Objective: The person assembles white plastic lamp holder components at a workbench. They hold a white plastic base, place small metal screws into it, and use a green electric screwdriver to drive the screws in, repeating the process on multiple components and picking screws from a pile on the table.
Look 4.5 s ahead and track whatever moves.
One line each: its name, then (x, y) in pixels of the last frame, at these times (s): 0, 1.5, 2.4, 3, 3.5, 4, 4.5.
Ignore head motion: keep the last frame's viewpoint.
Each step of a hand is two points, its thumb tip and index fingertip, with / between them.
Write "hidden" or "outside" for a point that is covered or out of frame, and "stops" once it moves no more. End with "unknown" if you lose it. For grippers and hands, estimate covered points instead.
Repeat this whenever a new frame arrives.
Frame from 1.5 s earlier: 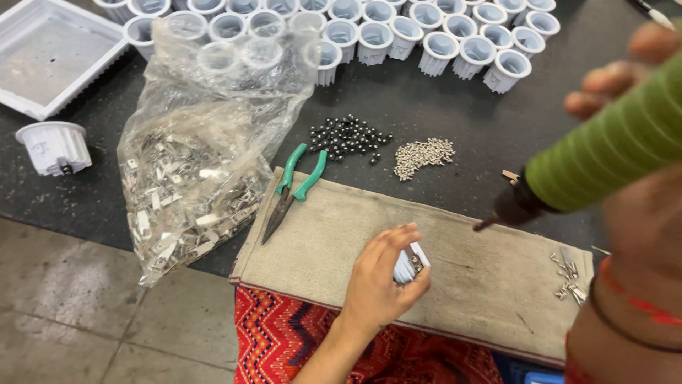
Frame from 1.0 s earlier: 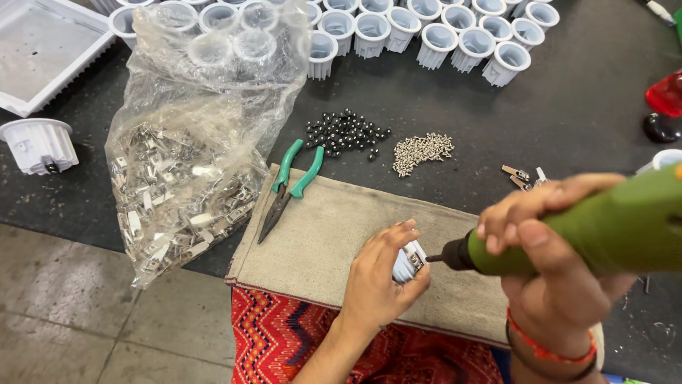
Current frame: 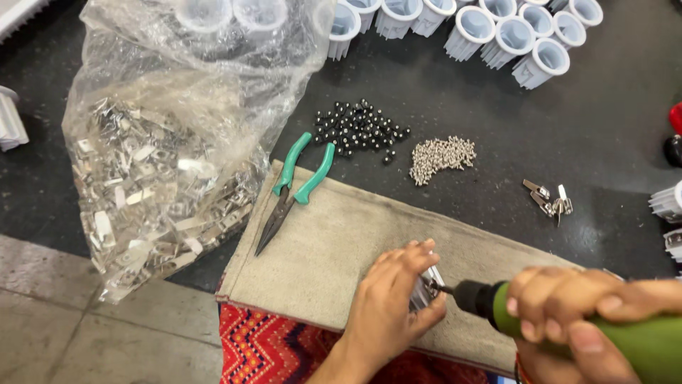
green electric screwdriver: (597, 331) outside stops
white plastic lamp holder with metal clip: (426, 288) (411, 271) (407, 274) (426, 293) (660, 232) outside outside
left hand: (441, 295)/(430, 257) (424, 282)/(407, 230) (417, 286)/(405, 229) (404, 295)/(412, 252) (438, 374)/(444, 338) (415, 340)/(417, 322) (346, 175)/(343, 165)
right hand: (581, 330)/(614, 312) (419, 282)/(433, 269) (409, 290)/(422, 271) (400, 311)/(434, 259) (613, 232)/(651, 239) (580, 266)/(619, 253) (431, 286)/(443, 277)

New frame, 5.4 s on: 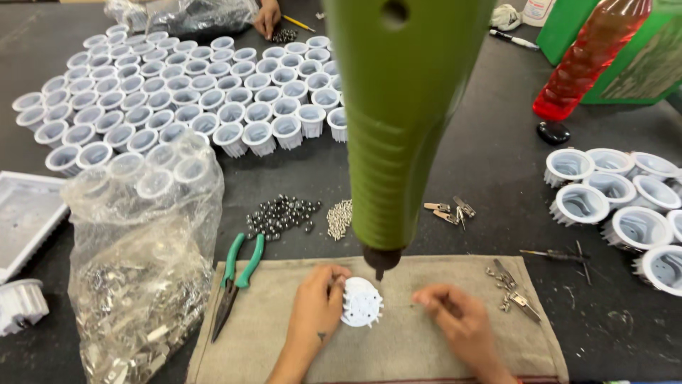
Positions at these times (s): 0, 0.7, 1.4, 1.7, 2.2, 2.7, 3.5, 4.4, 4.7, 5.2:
green electric screwdriver: (400, 107) (463, 113) (516, 220) (513, 225) (506, 220) (518, 212) (536, 222) (523, 230) (518, 233) (504, 232)
white plastic lamp holder: (361, 302) (375, 307) (378, 305) stops
small black terminal piece: hidden hidden hidden hidden hidden (325, 239) (376, 295) (380, 295) stops
left hand: (341, 278)/(348, 276) (367, 325)/(373, 280) (326, 240)/(324, 236) (325, 242)/(323, 234) (320, 240)/(319, 232) (328, 244)/(324, 237) (373, 301)/(369, 296) (377, 309)/(373, 299) (373, 315)/(372, 303) (377, 312)/(372, 306)
right hand: (427, 298)/(422, 296) (370, 220)/(371, 187) (403, 256)/(415, 234) (397, 257)/(411, 234) (388, 255)/(401, 236) (404, 249)/(417, 228) (432, 252)/(446, 229) (416, 260)/(434, 236) (407, 261)/(426, 237) (388, 259)/(409, 237)

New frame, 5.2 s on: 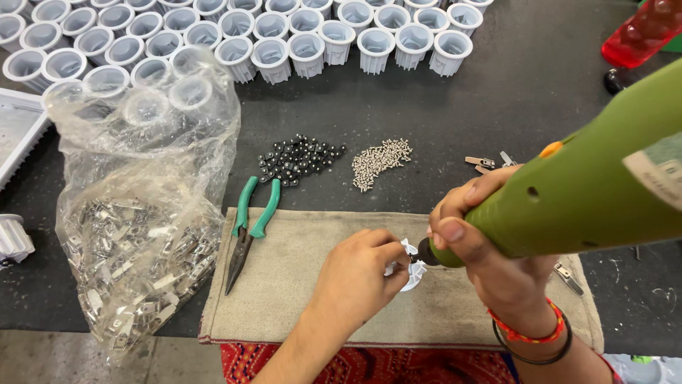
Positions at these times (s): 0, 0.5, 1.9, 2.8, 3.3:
green electric screwdriver: (565, 197) (561, 178) (558, 204) (538, 202) (523, 200)
left hand: (405, 272)/(401, 266) (411, 270)/(405, 261) (422, 285)/(400, 237) stops
right hand: (444, 223)/(475, 200) (443, 215)/(472, 187) (504, 202)/(528, 190) (476, 209)/(499, 189) (473, 204)/(495, 190)

